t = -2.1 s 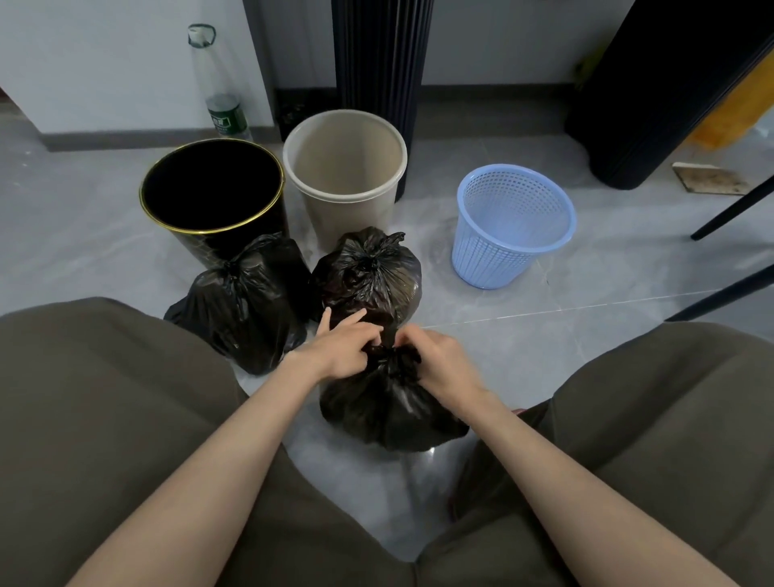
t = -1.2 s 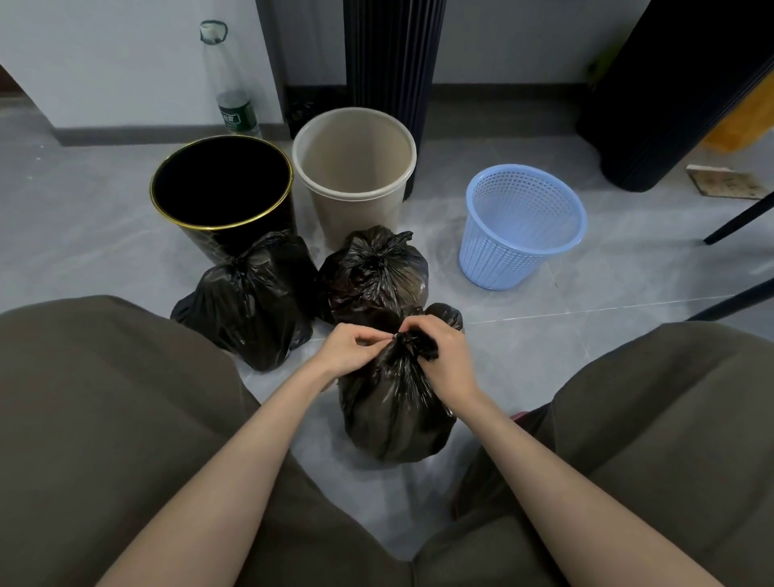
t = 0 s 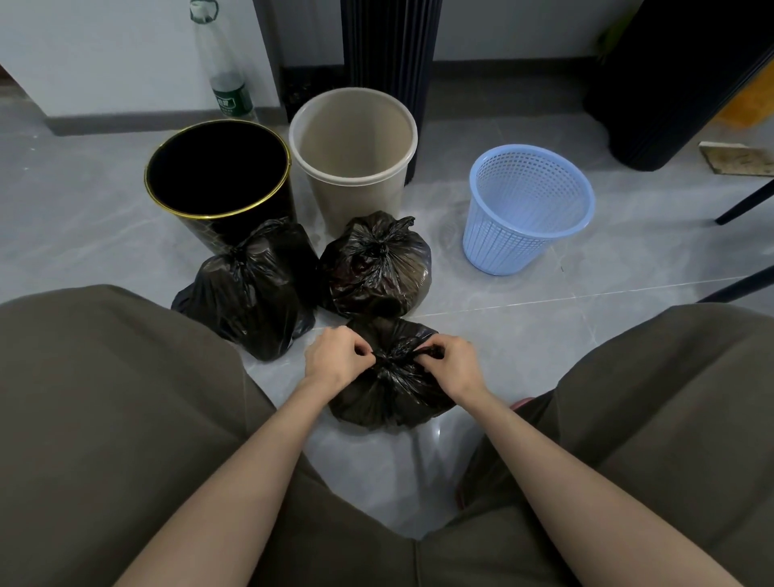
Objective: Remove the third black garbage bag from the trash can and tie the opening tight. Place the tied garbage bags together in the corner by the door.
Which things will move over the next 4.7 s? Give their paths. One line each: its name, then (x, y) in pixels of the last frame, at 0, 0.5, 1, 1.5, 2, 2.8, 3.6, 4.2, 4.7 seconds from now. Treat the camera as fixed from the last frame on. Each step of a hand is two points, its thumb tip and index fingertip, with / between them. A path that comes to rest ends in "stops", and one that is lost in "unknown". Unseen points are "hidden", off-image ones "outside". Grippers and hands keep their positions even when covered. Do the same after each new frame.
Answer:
small black garbage bag: (391, 374) (399, 379) (393, 374) (394, 372) (395, 374) (468, 332) (474, 284) (460, 261) (460, 261)
left hand: (369, 353)/(372, 353) (388, 363)/(386, 363) (381, 346)/(380, 347) (372, 347)/(371, 352) (372, 352)/(372, 351) (417, 302)/(422, 283) (401, 251)/(411, 236) (258, 124)/(277, 101) (227, 234)/(227, 217)
right hand: (416, 359)/(415, 356) (421, 349)/(416, 344) (418, 350)/(418, 344) (427, 357)/(433, 357) (384, 368)/(385, 346) (492, 297)/(490, 299) (460, 246)/(457, 233) (358, 177)/(355, 168) (370, 232)/(363, 218)

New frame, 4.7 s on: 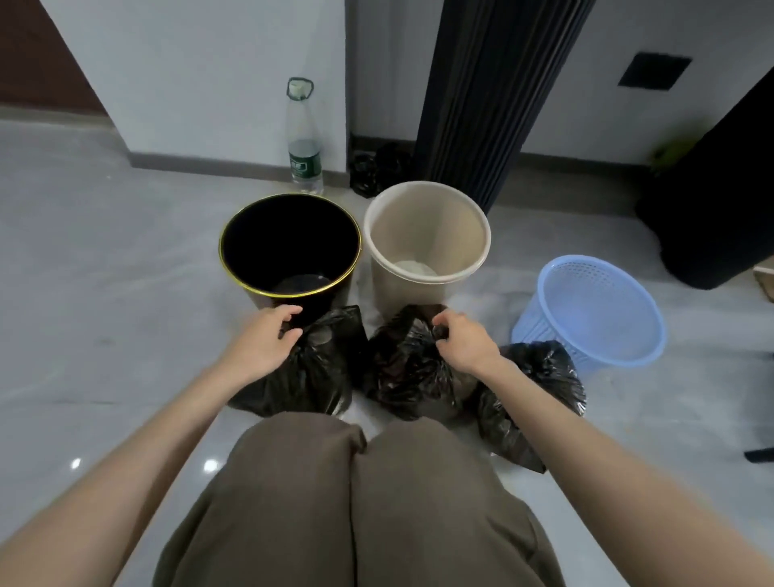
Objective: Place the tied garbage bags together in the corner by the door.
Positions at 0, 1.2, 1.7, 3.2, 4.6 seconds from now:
lumpy black garbage bag: (307, 366) (137, 320) outside outside (90, 170)
round black garbage bag: (415, 366) (388, 283) (261, 4) outside (165, 176)
left hand: (299, 328)/(299, 306) (116, 261)/(158, 240) unknown
right hand: (441, 342)/(433, 323) (398, 201)/(395, 201) outside outside (130, 144)/(150, 151)

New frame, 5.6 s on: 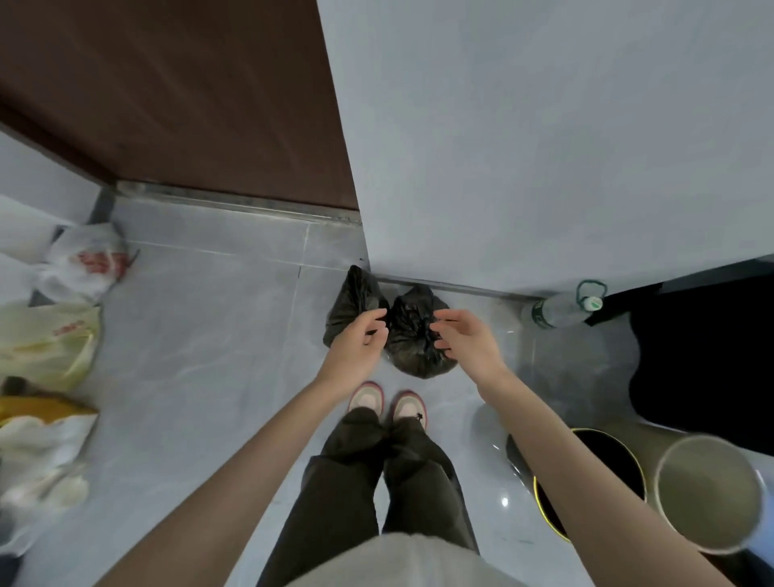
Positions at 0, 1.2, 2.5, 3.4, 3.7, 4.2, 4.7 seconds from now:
small black garbage bag: outside outside outside outside outside (702, 574) outside
left hand: (386, 325)/(386, 308) outside outside outside outside outside outside
right hand: (438, 326)/(433, 315) outside outside outside outside outside outside

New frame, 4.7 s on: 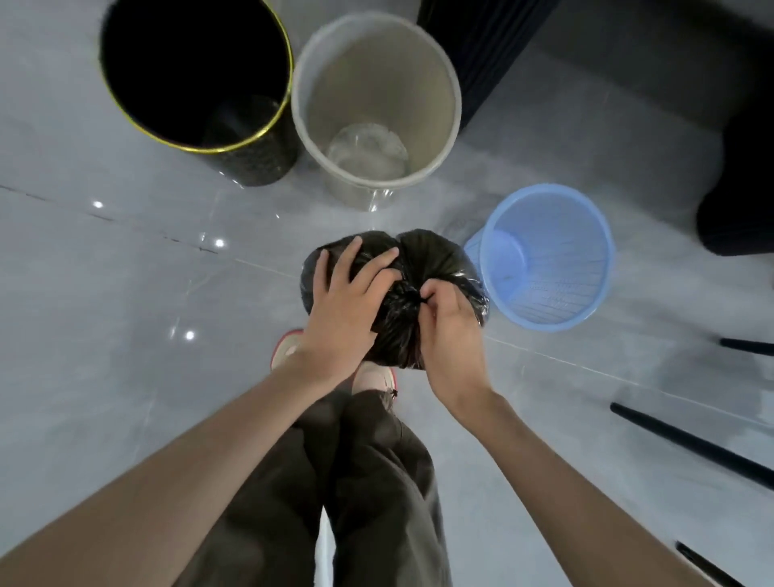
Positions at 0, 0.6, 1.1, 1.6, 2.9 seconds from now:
small black garbage bag: (397, 297) hidden hidden hidden outside

